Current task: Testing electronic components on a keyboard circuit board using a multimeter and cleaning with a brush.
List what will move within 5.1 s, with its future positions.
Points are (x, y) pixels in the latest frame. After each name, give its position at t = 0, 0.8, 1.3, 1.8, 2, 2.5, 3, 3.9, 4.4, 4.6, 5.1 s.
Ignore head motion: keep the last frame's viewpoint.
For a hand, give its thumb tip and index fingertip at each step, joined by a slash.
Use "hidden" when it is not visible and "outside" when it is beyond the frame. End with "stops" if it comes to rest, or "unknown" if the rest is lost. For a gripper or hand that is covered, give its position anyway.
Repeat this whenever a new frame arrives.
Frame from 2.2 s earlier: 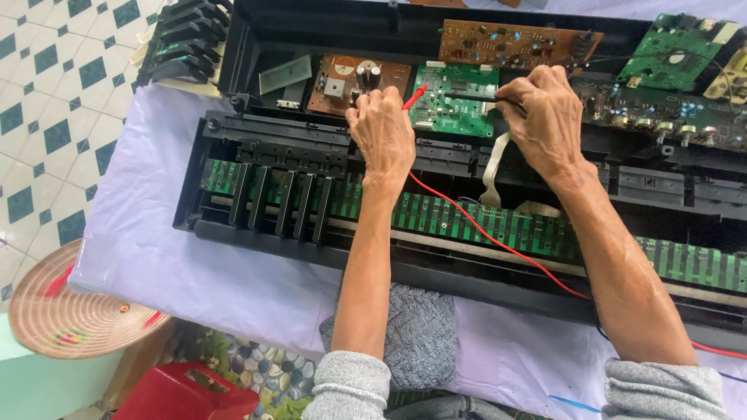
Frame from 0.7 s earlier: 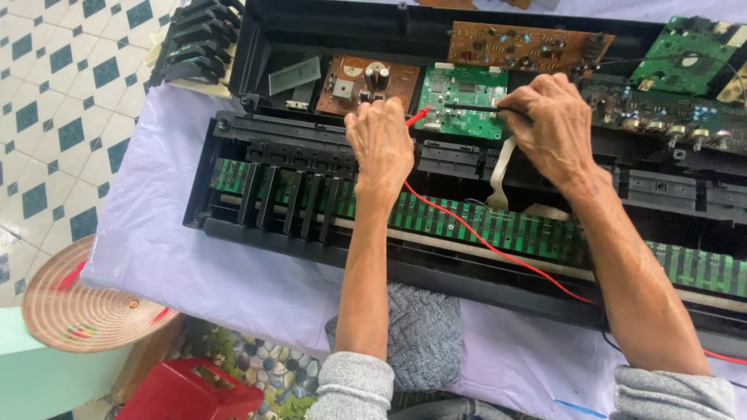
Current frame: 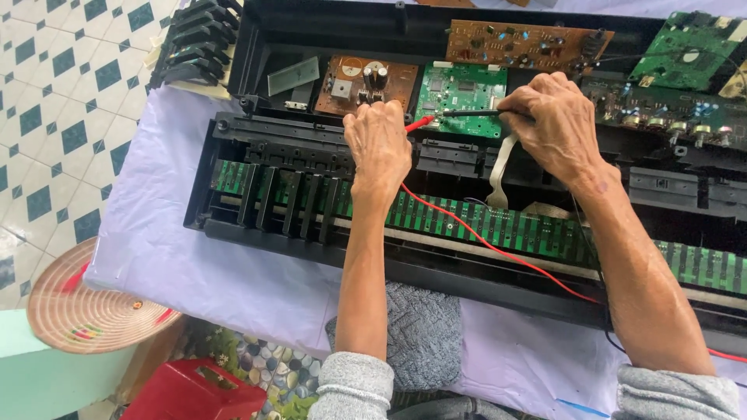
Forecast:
red multimeter probe: (417, 124) (411, 126) (413, 125) (411, 122) (418, 123) (443, 107) (420, 125) (421, 125) (421, 121) (422, 121) (415, 119)
black multimeter probe: (481, 113) (478, 113) (475, 123) (479, 113) (486, 107) (497, 104) (492, 106) (500, 102) (499, 97) (489, 102) (484, 105)
left hand: (398, 131)/(395, 128) (389, 134)/(389, 130) (392, 140)/(394, 125) (393, 133)/(391, 129) (397, 131)/(397, 126) (419, 123)/(421, 108) (407, 135)/(403, 132) (410, 135)/(405, 133) (411, 133)/(404, 132) stops
right hand: (506, 114)/(504, 105) (506, 112)/(503, 102) (498, 126)/(502, 119) (506, 114)/(510, 106) (513, 111)/(516, 102) (513, 107)/(516, 101) (518, 109)/(519, 103) (525, 102)/(527, 96) (522, 97)/(525, 92) (513, 103)/(515, 95) (508, 104)/(509, 96)

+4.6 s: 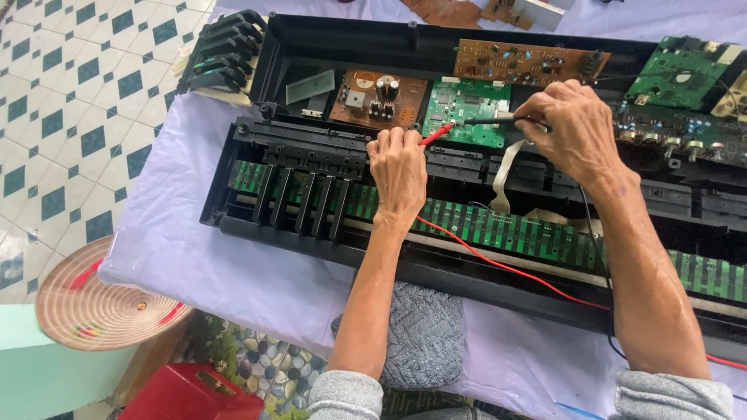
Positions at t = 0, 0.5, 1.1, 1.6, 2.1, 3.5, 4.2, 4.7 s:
black multimeter probe: (500, 120) (495, 122) (491, 123) (497, 114) (492, 118) (521, 114) (535, 110) (517, 113)
right hand: (523, 121)/(524, 114) (517, 122)/(519, 115) (514, 125)/(512, 116) (513, 116)/(518, 110) (506, 121)/(513, 114) (541, 115)/(545, 106) (556, 100)/(552, 98) (536, 114)/(537, 106)

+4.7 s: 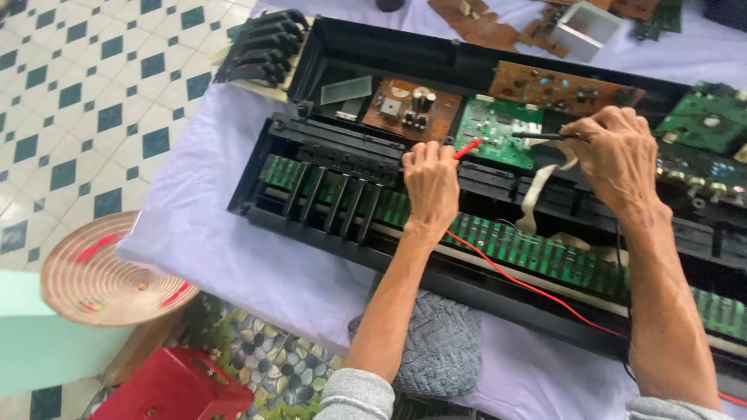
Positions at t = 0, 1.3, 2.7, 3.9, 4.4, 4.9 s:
black multimeter probe: (547, 136) (534, 141) (523, 148) stops
right hand: (566, 140)/(568, 132) (554, 149)/(557, 139) (545, 154)/(544, 145) (540, 158)/(539, 146) (546, 153)/(542, 145) (548, 152)/(546, 142)

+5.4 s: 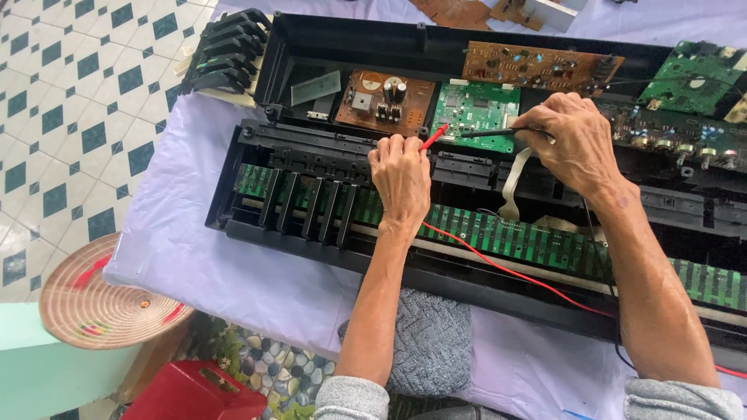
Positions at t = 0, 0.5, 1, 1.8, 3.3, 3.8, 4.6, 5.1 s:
red multimeter probe: (433, 138) (433, 137) (433, 138) (437, 140) (444, 145) (448, 147) stops
black multimeter probe: (497, 132) (494, 137) (493, 139) (503, 132) (541, 125) (604, 104) (699, 141) (701, 137)
left hand: (425, 153)/(421, 150) (425, 152)/(421, 149) (425, 153)/(421, 150) (427, 155)/(424, 152) (432, 159)/(430, 156) (435, 158)/(432, 157) (439, 157)/(439, 152) (438, 157)/(438, 153)
right hand: (522, 134)/(519, 126) (516, 141)/(514, 130) (517, 146)/(516, 135) (528, 136)/(525, 127) (561, 123)/(563, 116) (633, 115)/(634, 103) (724, 152)/(727, 146) (733, 141)/(732, 143)

